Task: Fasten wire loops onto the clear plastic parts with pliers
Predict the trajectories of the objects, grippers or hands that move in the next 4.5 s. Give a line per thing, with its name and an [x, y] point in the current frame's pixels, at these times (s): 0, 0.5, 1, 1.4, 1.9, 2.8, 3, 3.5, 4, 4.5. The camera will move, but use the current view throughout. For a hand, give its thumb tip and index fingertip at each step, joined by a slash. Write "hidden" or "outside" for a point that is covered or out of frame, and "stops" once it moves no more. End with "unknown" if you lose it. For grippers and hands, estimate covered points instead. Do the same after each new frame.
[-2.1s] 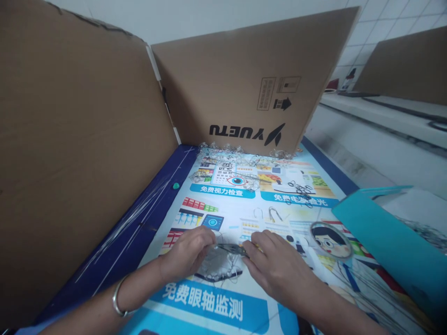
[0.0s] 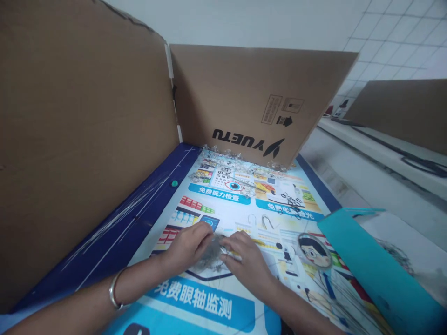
yellow-handled pliers: [233, 253] [231, 246] [230, 251] hidden hidden [233, 246] [234, 247] [236, 250] [235, 244] [240, 261]
wire loop with clear plastic parts: [212, 253] [211, 253] [209, 254] [210, 254] [211, 256] [213, 258] [213, 259] [212, 263] [213, 254] [210, 238]
left hand: [210, 235]/[212, 239] [206, 240]/[212, 240] [201, 246]/[207, 255] [202, 245]/[202, 249] [206, 248]/[204, 250] [207, 242]/[213, 248] [206, 243]/[212, 248] [206, 255]/[209, 253] [206, 246]/[212, 240] [205, 226]/[215, 220]
right hand: [225, 253]/[221, 245] [225, 250]/[223, 248] [222, 254]/[221, 255] [222, 255]/[221, 257] [223, 257]/[222, 257] [224, 254]/[222, 255] [224, 257]/[223, 256] [224, 262]/[223, 261] [224, 252]/[223, 251] [217, 228]/[214, 231]

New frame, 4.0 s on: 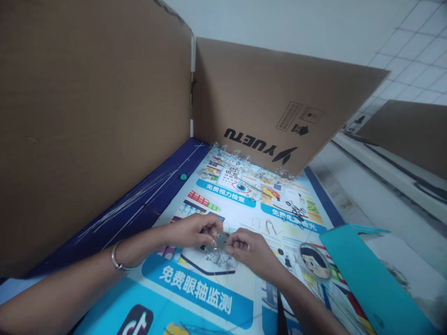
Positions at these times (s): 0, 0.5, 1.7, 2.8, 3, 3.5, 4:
yellow-handled pliers: [241, 244] [245, 261] [245, 261] hidden hidden hidden hidden
wire loop with clear plastic parts: [219, 250] [216, 234] [216, 234] [217, 232] stops
left hand: [213, 242]/[220, 237] [213, 223]/[223, 218] [213, 223]/[221, 220] [211, 225]/[225, 219] [211, 225]/[219, 223] [211, 225]/[216, 226] [212, 225]/[216, 225]
right hand: [229, 250]/[229, 249] [224, 226]/[220, 229] [231, 230]/[220, 225] [224, 231]/[219, 218] [224, 231]/[219, 219] [222, 230]/[219, 215] [224, 232]/[217, 221]

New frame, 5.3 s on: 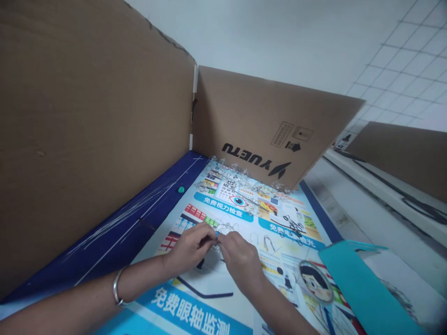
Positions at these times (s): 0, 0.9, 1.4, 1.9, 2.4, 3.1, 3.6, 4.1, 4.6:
left hand: [212, 239]/[213, 245] [214, 243]/[217, 244] [215, 246]/[224, 241] [217, 247]/[226, 244] [216, 243]/[225, 242] [213, 245]/[226, 239] [211, 247]/[224, 234] [210, 245]/[222, 231] [212, 246]/[220, 239]
right hand: [223, 242]/[218, 242] [225, 241]/[221, 242] [225, 244]/[220, 249] [223, 244]/[221, 256] [222, 245]/[217, 249] [222, 244]/[218, 249] [222, 245]/[219, 239] [223, 244]/[220, 238] [224, 243]/[223, 233]

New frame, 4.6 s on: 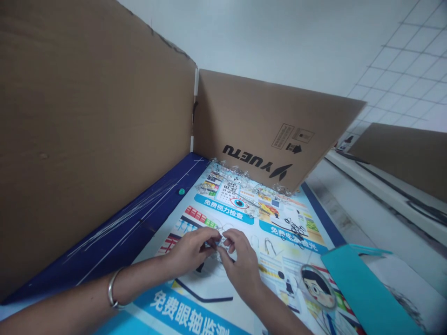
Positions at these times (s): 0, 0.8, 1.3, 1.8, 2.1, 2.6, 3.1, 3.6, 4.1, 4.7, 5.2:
wire loop with clear plastic parts: [219, 248] [222, 242] [215, 233] [215, 236] [214, 237] [214, 237] [218, 240] [220, 243] [216, 241] [217, 235] [218, 236]
left hand: [212, 250]/[220, 242] [214, 247]/[224, 249] [210, 231]/[213, 231] [213, 238]/[212, 230] [215, 240]/[212, 230] [211, 239]/[209, 229] [215, 241]/[211, 230] [218, 244]/[212, 234] [214, 240]/[211, 231] [214, 233]/[211, 224] [216, 236]/[212, 227]
right hand: [224, 247]/[222, 236] [224, 248]/[221, 235] [229, 243]/[228, 237] [225, 247]/[223, 247] [225, 247]/[223, 246] [233, 246]/[230, 237] [220, 255]/[225, 233] [226, 253]/[223, 244] [222, 250]/[224, 245] [229, 241]/[227, 235] [231, 243]/[228, 238]

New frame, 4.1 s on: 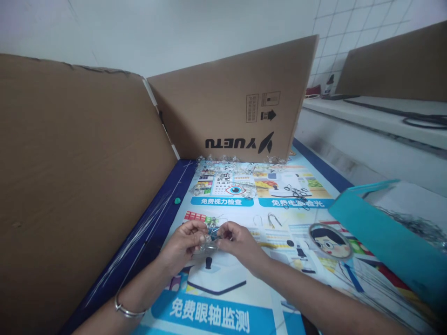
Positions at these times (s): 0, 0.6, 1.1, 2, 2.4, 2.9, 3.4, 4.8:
right hand: [218, 243]/[219, 237] [223, 232]/[222, 227] [223, 233]/[221, 230] [222, 238]/[218, 241] [224, 238]/[223, 240] [225, 242]/[217, 219] [225, 245]/[218, 223] [223, 243]/[219, 222]

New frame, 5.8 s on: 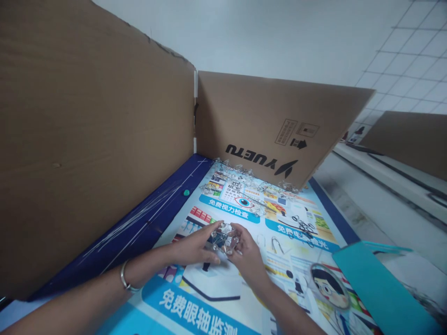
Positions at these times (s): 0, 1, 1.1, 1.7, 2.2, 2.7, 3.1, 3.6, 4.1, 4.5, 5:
left hand: [219, 264]/[223, 221] [221, 259]/[221, 223] [221, 259]/[220, 224] [221, 266]/[223, 231] [221, 260]/[222, 230] [222, 255]/[223, 227] [217, 248]/[219, 223] [215, 252]/[223, 229] [214, 255]/[226, 233] [214, 256]/[227, 235] [218, 258]/[227, 237]
right hand: [225, 246]/[231, 226] [228, 249]/[223, 233] [226, 251]/[224, 236] [219, 261]/[220, 247] [219, 257]/[221, 245] [221, 254]/[221, 241] [237, 239]/[236, 229] [229, 250]/[221, 232] [231, 253]/[221, 236] [232, 254]/[219, 239] [231, 256]/[219, 251]

